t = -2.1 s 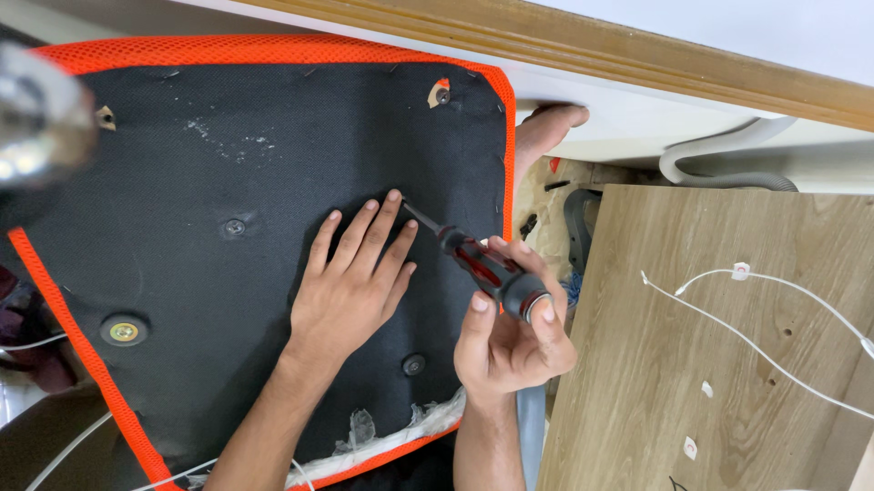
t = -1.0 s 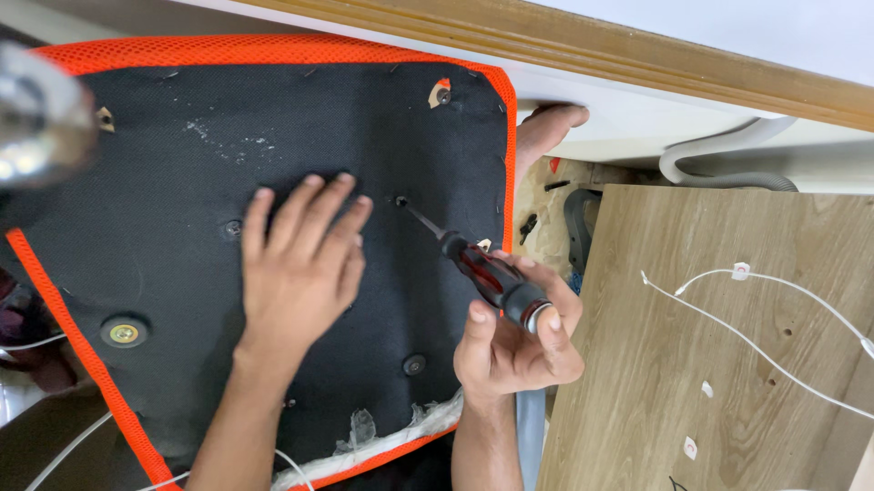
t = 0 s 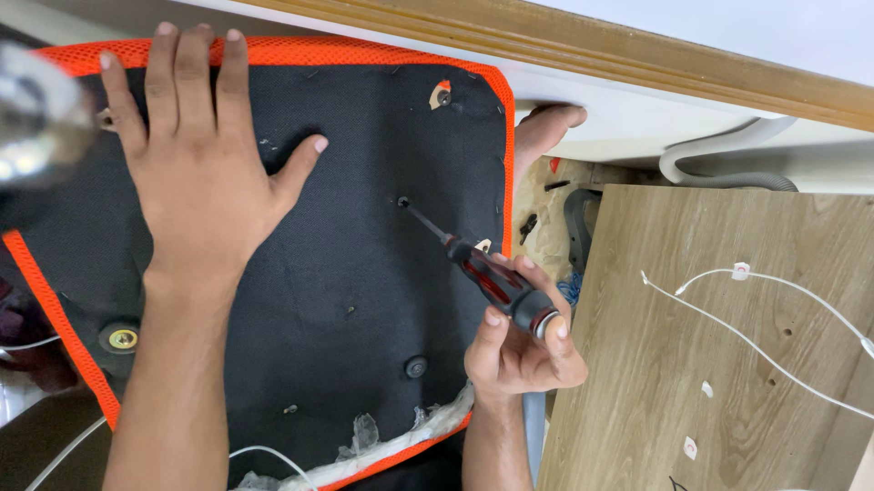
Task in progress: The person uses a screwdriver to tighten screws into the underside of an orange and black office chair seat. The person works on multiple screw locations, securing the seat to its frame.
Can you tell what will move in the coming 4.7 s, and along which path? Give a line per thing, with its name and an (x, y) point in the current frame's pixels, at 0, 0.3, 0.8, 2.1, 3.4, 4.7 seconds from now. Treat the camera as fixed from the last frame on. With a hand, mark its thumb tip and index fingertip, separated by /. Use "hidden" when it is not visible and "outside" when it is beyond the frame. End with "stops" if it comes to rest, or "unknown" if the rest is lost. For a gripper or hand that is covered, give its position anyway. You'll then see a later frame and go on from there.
red and black screwdriver: (486, 276) (485, 277) (484, 282) (554, 411) (482, 277) (450, 277)
orange and black chair seat: (280, 248) (279, 253) (275, 261) (290, 332) (312, 289) (311, 274)
left hand: (300, 155)/(217, 63) (296, 147)/(212, 76) (280, 141)/(212, 87) (343, 200)/(282, 145) (322, 135)/(290, 108) (391, 272)/(388, 234)
right hand: (493, 305)/(556, 319) (492, 309)/(559, 325) (491, 316)/(563, 333) (570, 451)/(608, 424) (479, 277)/(542, 306) (437, 276)/(491, 314)

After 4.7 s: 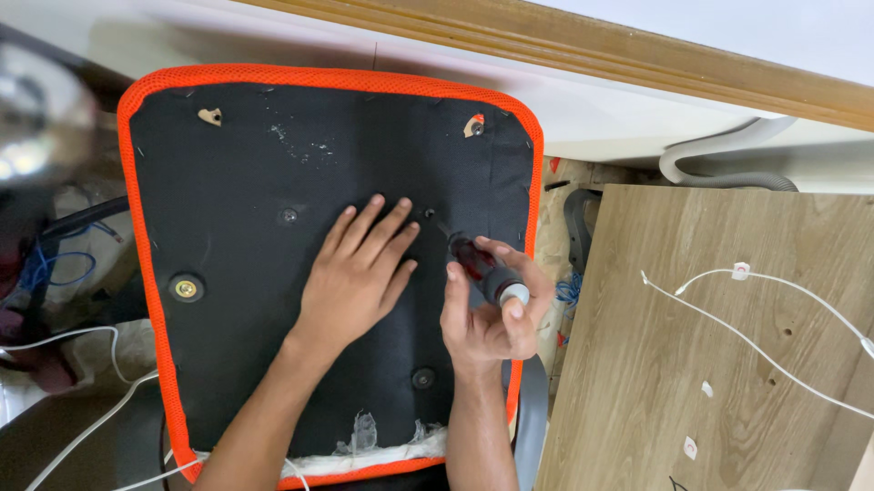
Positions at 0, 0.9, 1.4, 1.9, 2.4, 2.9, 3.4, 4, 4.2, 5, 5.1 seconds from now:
red and black screwdriver: (477, 263) (465, 261) (474, 253) (468, 244) (467, 263) (483, 320) (491, 317) (512, 309) (519, 307) (544, 296) (550, 283)
orange and black chair seat: (335, 263) (340, 255) (346, 253) (344, 251) (338, 254) (342, 261) (344, 257) (346, 251) (350, 251) (358, 250) (356, 247)
left hand: (412, 263)/(411, 226) (432, 272)/(436, 239) (443, 225)/(444, 207) (429, 227)/(438, 201) (431, 274)/(433, 234) (439, 292)/(440, 261) (436, 291)/(440, 272) (436, 286)/(445, 259) (439, 288)/(449, 261) (449, 290)/(459, 260) (448, 286)/(458, 254)
right hand: (462, 264)/(519, 297) (447, 268)/(492, 298) (451, 249)/(505, 244) (437, 237)/(464, 217) (429, 248)/(461, 227) (433, 296)/(480, 265) (451, 261)/(459, 251) (456, 249)/(474, 245) (462, 250)/(480, 248) (476, 244)/(502, 247) (472, 235)/(497, 238)

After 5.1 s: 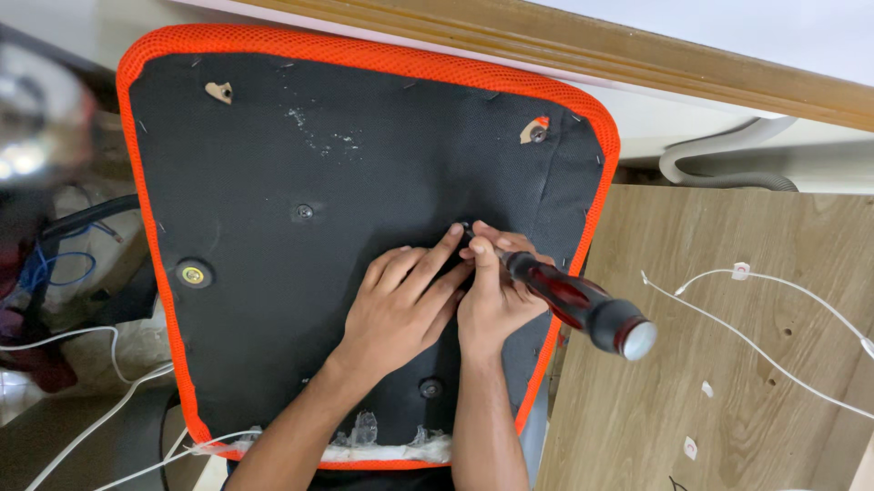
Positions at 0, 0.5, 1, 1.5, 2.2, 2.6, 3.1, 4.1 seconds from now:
red and black screwdriver: (557, 291) (538, 273) (529, 245) (535, 255) (488, 255) (489, 280) (478, 289) (483, 292)
left hand: (454, 292)/(465, 260) (448, 286)/(457, 254) (443, 291)/(446, 266) (448, 294)/(454, 266) (436, 298)/(444, 273) (419, 295)/(427, 271) stops
right hand: (479, 240)/(504, 244) (461, 225)/(487, 231) (462, 216)/(522, 203) (503, 247)/(570, 203) (464, 250)/(558, 287) (454, 260)/(537, 345) (440, 284)/(488, 361) (451, 305)/(504, 354)

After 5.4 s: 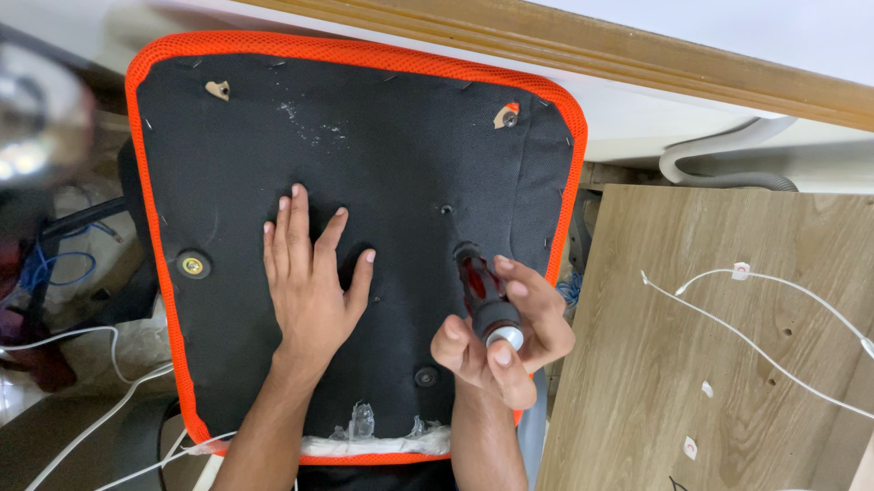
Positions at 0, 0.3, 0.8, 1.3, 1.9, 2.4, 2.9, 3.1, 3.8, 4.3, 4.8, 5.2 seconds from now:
red and black screwdriver: (479, 284) (473, 285) (469, 285) (482, 274) (479, 264) (472, 263) (467, 265) (469, 263) (467, 263) (459, 258) (292, 281) (283, 269)
left hand: (367, 253)/(339, 212) (367, 253)/(343, 216) (369, 254)/(349, 217) (454, 293)/(445, 242) (460, 277)/(460, 247) (451, 276)/(449, 252) (450, 277)/(443, 247) (449, 277)/(443, 242) (352, 235)/(309, 195) (326, 224)/(279, 188) (322, 220)/(288, 190) (324, 220)/(292, 193)
right hand: (453, 310)/(500, 344) (436, 303)/(491, 346) (437, 308)/(483, 341) (463, 296)/(502, 329) (462, 283)/(500, 311) (453, 277)/(482, 306) (429, 272)/(465, 311) (428, 273)/(466, 302) (436, 271)/(466, 306) (432, 260)/(456, 292) (256, 336)/(268, 332) (265, 323)/(267, 322)

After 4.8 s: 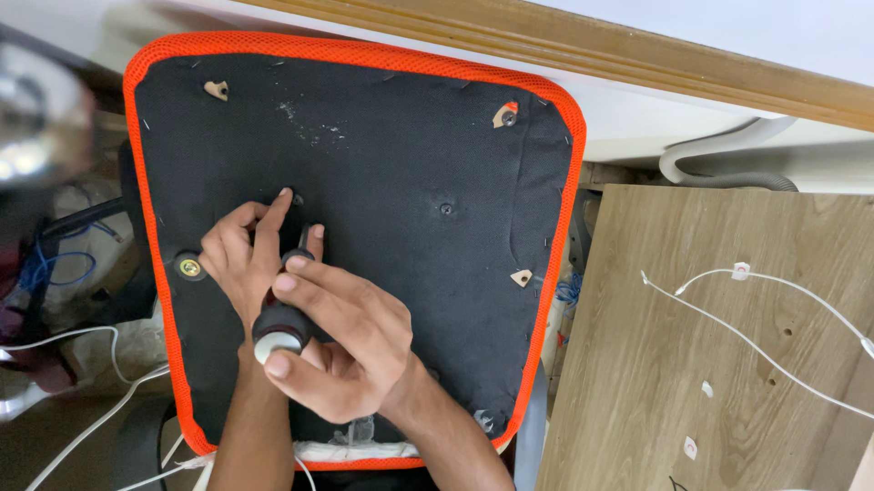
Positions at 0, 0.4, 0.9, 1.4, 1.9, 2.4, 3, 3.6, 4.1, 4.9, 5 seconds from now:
red and black screwdriver: (291, 289) (282, 277) (270, 272) (269, 273) (261, 280) (259, 278) (250, 269) (250, 272) (257, 273) (280, 300) (290, 296)
left hand: (321, 225)/(287, 195) (323, 225)/(291, 198) (314, 221)/(287, 197) (315, 221)/(288, 199) (310, 222)/(289, 200) (312, 223)/(290, 201) (311, 225)/(285, 196) (298, 224)/(288, 194) (306, 225)/(295, 194) (295, 241)/(299, 205) (295, 234)/(302, 208)
right hand: (255, 344)/(266, 342) (264, 331)/(265, 331) (238, 323)/(239, 327) (236, 331)/(234, 331) (223, 326)/(220, 345) (220, 326)/(216, 341) (214, 317)/(208, 327) (194, 339)/(193, 332) (216, 328)/(214, 326) (220, 399)/(260, 369) (237, 388)/(283, 351)

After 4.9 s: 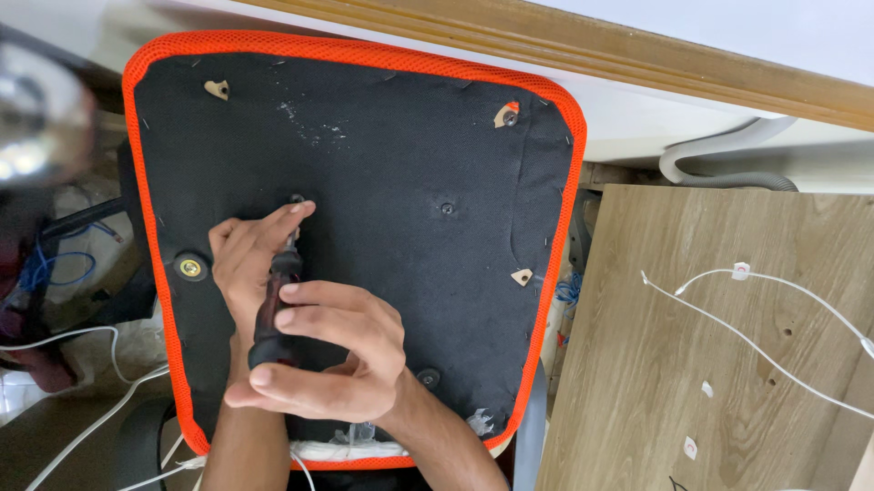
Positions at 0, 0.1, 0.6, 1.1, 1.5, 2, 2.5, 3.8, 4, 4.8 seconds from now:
red and black screwdriver: (280, 300) (290, 296) (310, 277) (305, 269) (292, 273) (266, 253) (261, 244) (272, 245) (257, 248) (207, 232)
left hand: (295, 241)/(300, 205) (295, 234)/(302, 208) (292, 217)/(300, 214) (287, 213)/(293, 213) (293, 211)/(299, 206) (298, 227)/(300, 201) (297, 220)/(301, 204) (294, 242)/(285, 201) (289, 230)/(286, 204) (287, 215)/(280, 202)
right hand: (219, 399)/(260, 369) (236, 389)/(283, 352) (279, 324)/(335, 280) (305, 232)/(299, 223) (300, 231)/(291, 220) (297, 222)/(286, 207) (290, 225)/(294, 204) (299, 221)/(297, 207) (296, 222)/(292, 207) (317, 222)/(315, 213)

